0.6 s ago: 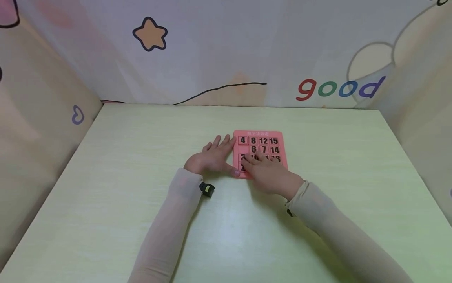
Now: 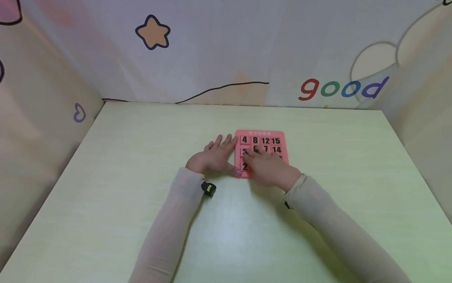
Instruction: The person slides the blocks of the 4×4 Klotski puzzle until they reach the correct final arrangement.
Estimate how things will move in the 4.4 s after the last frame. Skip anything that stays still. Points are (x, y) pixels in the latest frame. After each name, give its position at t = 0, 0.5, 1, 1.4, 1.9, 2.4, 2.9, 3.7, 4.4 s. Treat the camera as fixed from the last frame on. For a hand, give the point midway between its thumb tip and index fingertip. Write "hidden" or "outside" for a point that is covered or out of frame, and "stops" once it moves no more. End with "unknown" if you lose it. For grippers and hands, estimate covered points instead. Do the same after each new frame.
pink tile number 2: (244, 167) (244, 167) (244, 167) (245, 166) (244, 157) stops
pink tile number 1: (256, 167) (256, 167) (256, 167) (256, 167) (256, 167) (255, 166) (254, 166) (245, 166) (246, 166)
right hand: (247, 163) (246, 161) (250, 175) (251, 178) (248, 169) (254, 173) (251, 175) (245, 172) (249, 176)

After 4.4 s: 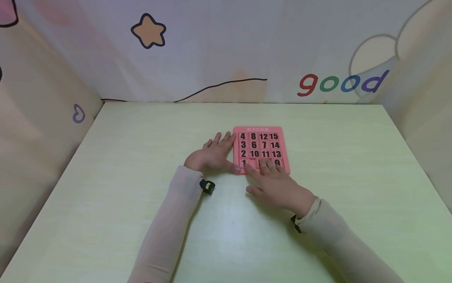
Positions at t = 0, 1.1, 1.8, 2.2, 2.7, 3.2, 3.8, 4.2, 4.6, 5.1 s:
pink tile number 9: (278, 164) (278, 164) (268, 164) stops
pink tile number 13: (276, 154) (276, 154) (276, 154) (277, 154) (278, 164) hidden hidden hidden (279, 166) hidden
pink tile number 14: (275, 145) (275, 145) (275, 145) (275, 145) (275, 145) (276, 146) (278, 155) (278, 156) hidden hidden
pink tile number 15: (273, 136) (273, 136) (273, 136) (273, 136) (273, 136) (273, 136) (273, 136) (273, 139) (274, 142) (276, 148)
right hand: (248, 174) (260, 170) (254, 171) (266, 163) (267, 170) (271, 154) (272, 162) (274, 148) (269, 142) (272, 153)

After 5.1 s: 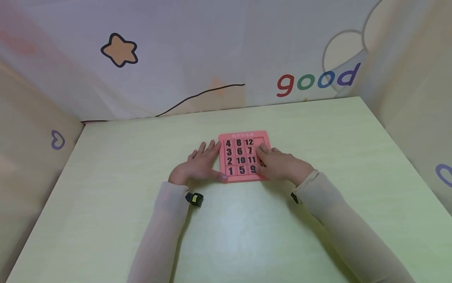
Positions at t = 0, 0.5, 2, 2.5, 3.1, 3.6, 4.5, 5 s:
pink tile number 4: (228, 143) (228, 143) (228, 143) (228, 143) (229, 143) (238, 143) stops
pink tile number 8: (239, 142) (239, 142) (247, 142) stops
right hand: (256, 156) (243, 149) (246, 149) (247, 148) (231, 152) (242, 150) (229, 162) (228, 155)

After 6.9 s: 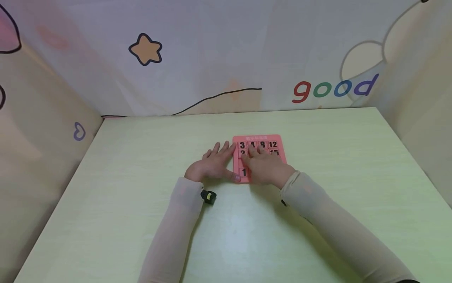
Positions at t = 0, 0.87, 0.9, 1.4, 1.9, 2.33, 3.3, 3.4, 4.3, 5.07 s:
pink tile number 1: (244, 172) (245, 172) (245, 172) (244, 171) (243, 162) stops
pink tile number 5: (255, 171) (255, 171) (255, 171) (255, 171) hidden hidden (252, 171) (249, 171) (244, 171) (244, 171)
pink tile number 9: hidden hidden hidden (266, 171) hidden hidden hidden hidden (266, 171) (255, 171)
right hand: (245, 165) (249, 181) (249, 181) (249, 182) (247, 173) (253, 174) (254, 179) (252, 179) (257, 179) (245, 179)

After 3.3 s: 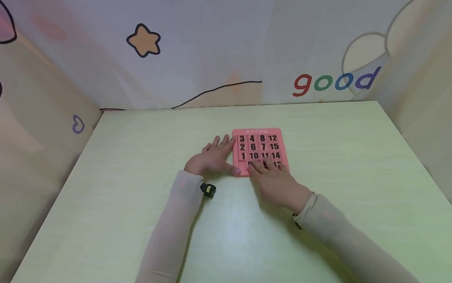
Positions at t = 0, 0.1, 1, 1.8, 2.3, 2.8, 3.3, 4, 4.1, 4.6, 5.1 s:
pink tile number 9: hidden hidden (266, 165) (254, 165) stops
pink tile number 13: (277, 164) (277, 164) (277, 164) (277, 164) (277, 165) (276, 165) (266, 165) stops
right hand: (254, 173) (251, 174) (256, 173) (244, 173) (259, 172) (260, 174) (254, 176) (266, 162) (265, 163) (269, 165) (274, 160)

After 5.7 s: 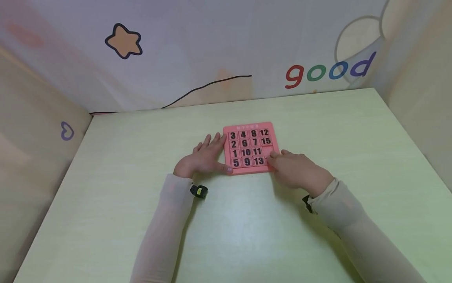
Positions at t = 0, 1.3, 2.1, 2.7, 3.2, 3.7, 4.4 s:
pink tile number 15: (266, 141) (268, 150) hidden hidden hidden hidden hidden
right hand: (270, 161) (264, 154) (263, 140) (264, 150) (252, 139) (255, 139) (259, 139)

